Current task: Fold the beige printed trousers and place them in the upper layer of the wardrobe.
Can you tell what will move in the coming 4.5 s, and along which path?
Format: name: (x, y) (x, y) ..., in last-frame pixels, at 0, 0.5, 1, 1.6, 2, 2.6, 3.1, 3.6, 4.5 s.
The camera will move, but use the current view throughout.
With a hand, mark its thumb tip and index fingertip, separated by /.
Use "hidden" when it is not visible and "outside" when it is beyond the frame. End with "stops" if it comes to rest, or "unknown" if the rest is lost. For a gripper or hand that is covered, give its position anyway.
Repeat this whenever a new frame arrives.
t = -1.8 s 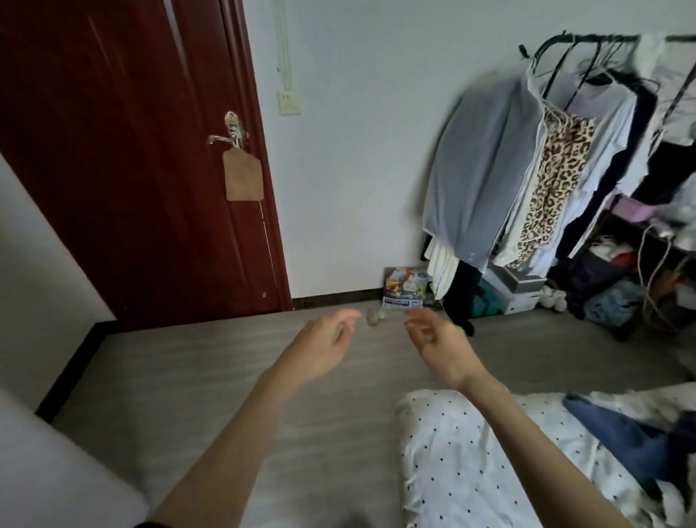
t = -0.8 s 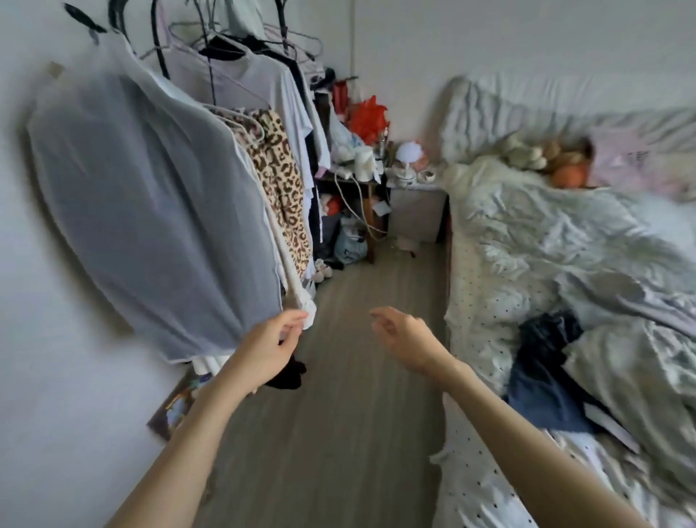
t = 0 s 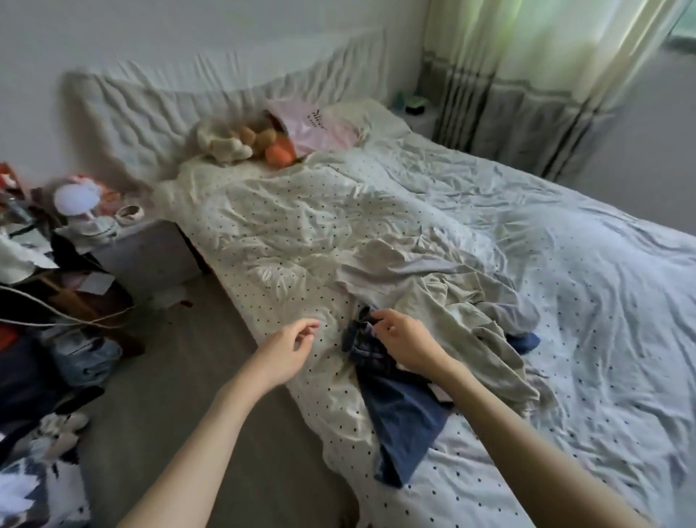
beige printed trousers: (470, 335) (470, 335) (452, 327) (451, 354) (435, 331) (437, 359) (434, 360) (490, 336) (640, 378)
left hand: (312, 333)/(322, 321) (385, 295)/(396, 294) (419, 313)/(441, 301) (399, 342)/(403, 348) (400, 300)/(412, 277) (465, 338)/(475, 321) (437, 341)/(448, 340) (550, 280)/(602, 267) outside
right hand: (379, 322)/(369, 317) (441, 312)/(441, 312) (468, 342)/(471, 340) (467, 379)/(480, 382) (485, 371)/(484, 374) (493, 389)/(506, 397) (463, 380)/(466, 379) (626, 280)/(629, 267) outside

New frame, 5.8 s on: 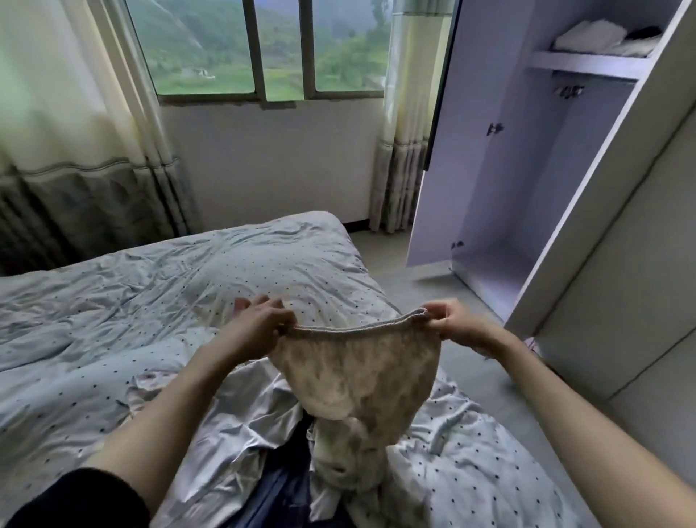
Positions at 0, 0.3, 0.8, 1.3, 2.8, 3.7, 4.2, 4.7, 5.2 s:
beige printed trousers: (359, 414) (348, 442) (339, 453) (336, 451) (552, 244) outside outside outside outside
left hand: (285, 326)/(299, 324) (260, 344)/(275, 340) (292, 373)/(295, 359) (301, 373)/(291, 359) (628, 48)/(619, 50) unknown
right hand: (416, 327)/(407, 326) (366, 378)/(353, 374) (319, 367)/(310, 363) (303, 363)/(307, 357) outside unknown

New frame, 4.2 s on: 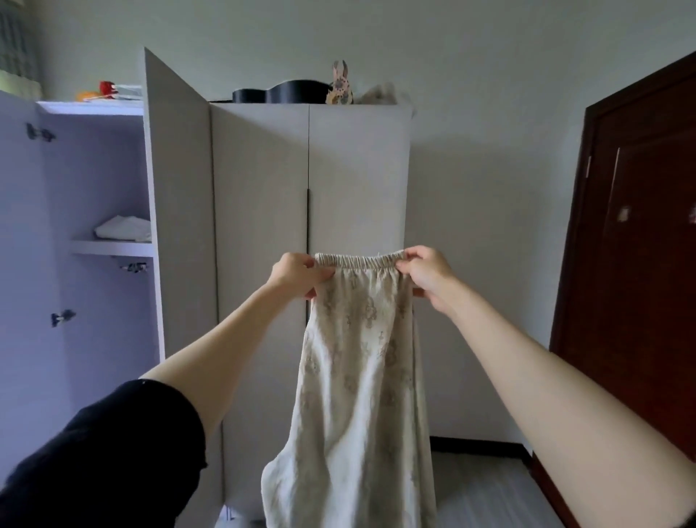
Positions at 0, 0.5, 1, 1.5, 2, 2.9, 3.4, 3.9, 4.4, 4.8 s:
beige printed trousers: (353, 414) (368, 373) outside hidden hidden hidden hidden hidden outside outside
left hand: (332, 270)/(320, 279) (323, 214)/(317, 216) outside unknown
right hand: (396, 265)/(392, 257) (403, 196)/(400, 184) outside unknown

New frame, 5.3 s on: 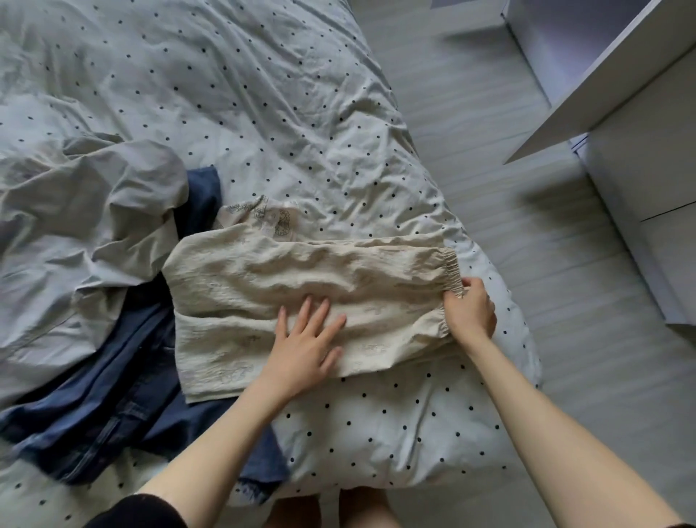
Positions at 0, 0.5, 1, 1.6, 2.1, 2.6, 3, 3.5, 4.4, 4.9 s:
beige printed trousers: (310, 305) (327, 305) (319, 304) (354, 301) (388, 312) (387, 307) (385, 290) (384, 291) (384, 294) (365, 280)
left hand: (340, 342)/(343, 307) (223, 313)/(178, 273) (194, 314)/(195, 312) (355, 283)/(357, 281) (355, 328)/(363, 306) (346, 332)/(345, 310) (361, 351)/(351, 310) (333, 349)/(359, 313) (322, 332)/(332, 339) (320, 264)/(319, 286)
right hand: (451, 291)/(460, 280) (259, 331)/(265, 286) (244, 324)/(255, 277) (417, 296)/(411, 278) (440, 327)/(440, 327) (437, 327)/(448, 339) (440, 291)/(436, 276) (408, 357)/(410, 307) (454, 314)/(453, 280) (398, 276)/(396, 259)

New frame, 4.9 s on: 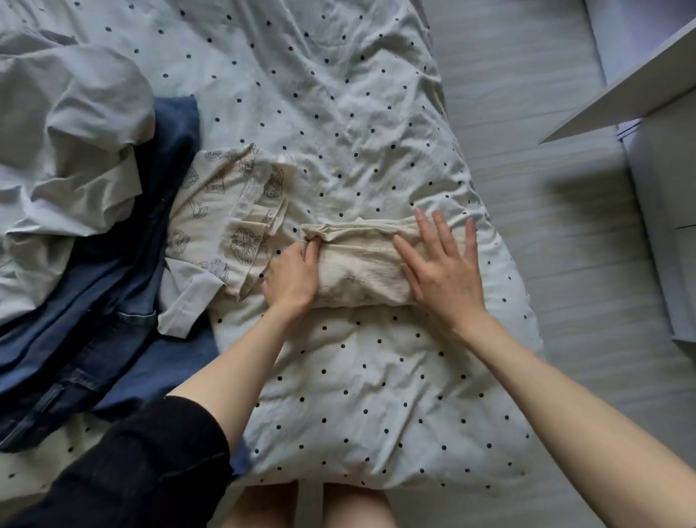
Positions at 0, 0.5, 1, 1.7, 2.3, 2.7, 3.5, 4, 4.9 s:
beige printed trousers: (364, 263) (371, 259) (373, 249) outside outside outside hidden hidden hidden
left hand: (313, 237)/(310, 262) (345, 296)/(370, 254) (323, 274)/(354, 232) (575, 340)/(686, 303) outside outside unknown
right hand: (404, 264)/(404, 243) (409, 239)/(406, 218) (422, 253)/(405, 214) outside outside outside unknown

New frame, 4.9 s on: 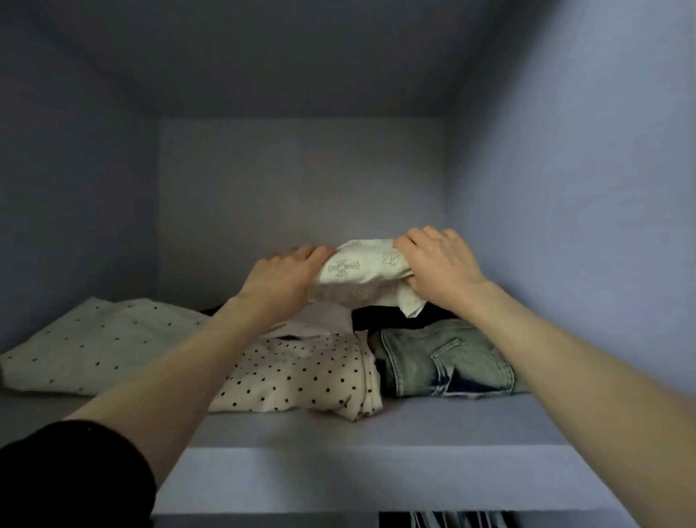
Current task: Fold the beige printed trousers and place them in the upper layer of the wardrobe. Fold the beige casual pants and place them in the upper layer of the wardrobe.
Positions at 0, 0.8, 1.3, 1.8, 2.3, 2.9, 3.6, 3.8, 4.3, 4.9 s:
beige printed trousers: (364, 274) (402, 299) (401, 295) (401, 295) (401, 295) hidden hidden hidden hidden hidden
left hand: (322, 286)/(335, 242) (388, 327)/(391, 304) (383, 290)/(392, 263) (363, 300)/(374, 261) outside unknown
right hand: (412, 266)/(399, 245) (444, 322)/(431, 297) (432, 282)/(431, 261) (430, 298)/(427, 271) unknown

